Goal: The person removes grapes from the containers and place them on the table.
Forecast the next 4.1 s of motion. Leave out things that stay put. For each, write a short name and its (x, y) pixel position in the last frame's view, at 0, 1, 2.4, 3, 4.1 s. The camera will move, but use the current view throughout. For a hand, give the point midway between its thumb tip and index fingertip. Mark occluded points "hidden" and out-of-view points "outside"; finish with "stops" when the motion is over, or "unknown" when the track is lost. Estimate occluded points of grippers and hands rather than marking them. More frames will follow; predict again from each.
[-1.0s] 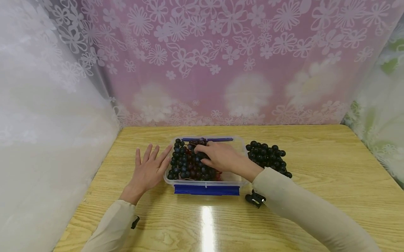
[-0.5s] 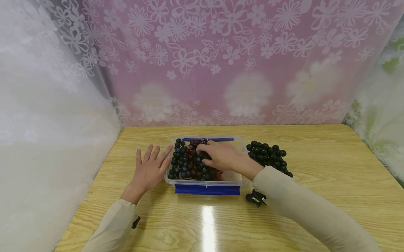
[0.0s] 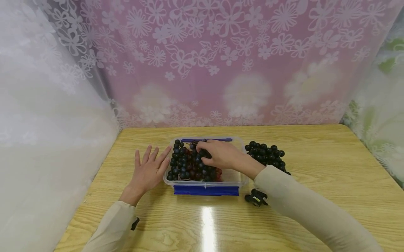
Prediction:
dark purple grape bunch: (205, 161) (210, 159) (290, 122) (305, 147) (297, 171)
right hand: (204, 156) (207, 147) (289, 108) (313, 133) (305, 163)

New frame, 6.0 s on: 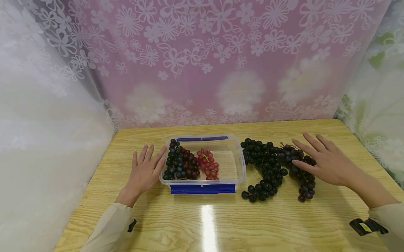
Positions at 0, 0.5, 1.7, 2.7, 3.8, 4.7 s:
right hand: (298, 151) (282, 150) (221, 146) (198, 145) (207, 167) (213, 169)

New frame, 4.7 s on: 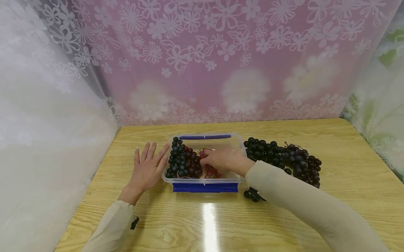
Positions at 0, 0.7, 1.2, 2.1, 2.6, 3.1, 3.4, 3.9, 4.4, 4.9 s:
small bright red grape bunch: (211, 166) (209, 166) (210, 165) (212, 159) (216, 152) (225, 145) (238, 140) (280, 135) (320, 142) (333, 157)
right hand: (216, 168) (216, 172) (218, 171) (217, 161) (220, 156) (229, 148) (242, 143) (282, 140) (323, 145) (336, 159)

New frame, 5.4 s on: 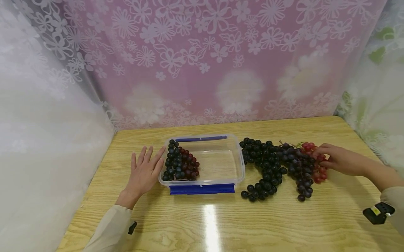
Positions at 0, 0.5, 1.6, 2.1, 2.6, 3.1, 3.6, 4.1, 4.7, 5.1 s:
right hand: (320, 162) (316, 159) (316, 148) (294, 144) (259, 134) (224, 125) (192, 118) (186, 147) (189, 160) (193, 166)

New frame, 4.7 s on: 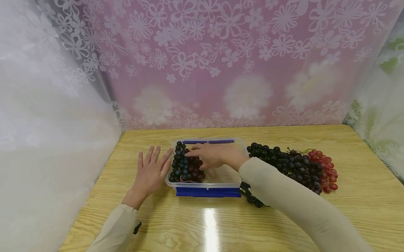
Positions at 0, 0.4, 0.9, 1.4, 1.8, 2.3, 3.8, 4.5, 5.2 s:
dark red grape bunch: (196, 168) (196, 168) (195, 168) (195, 168) (195, 168) (196, 168) (207, 156) (247, 138) (337, 138)
right hand: (196, 162) (200, 169) (199, 167) (198, 166) (198, 167) (199, 168) (212, 152) (254, 135) (344, 133)

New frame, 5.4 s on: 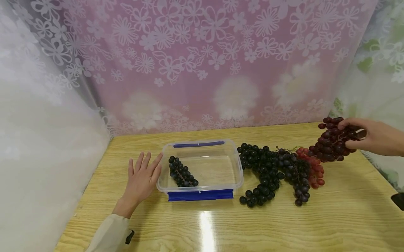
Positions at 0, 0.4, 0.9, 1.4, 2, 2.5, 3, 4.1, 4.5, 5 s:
dark red grape bunch: (333, 141) (339, 156) (332, 163) (326, 164) (328, 165) stops
right hand: (341, 135) (344, 151) (338, 160) (332, 160) (330, 158) (337, 150) (320, 144) (281, 150) (264, 150) unknown

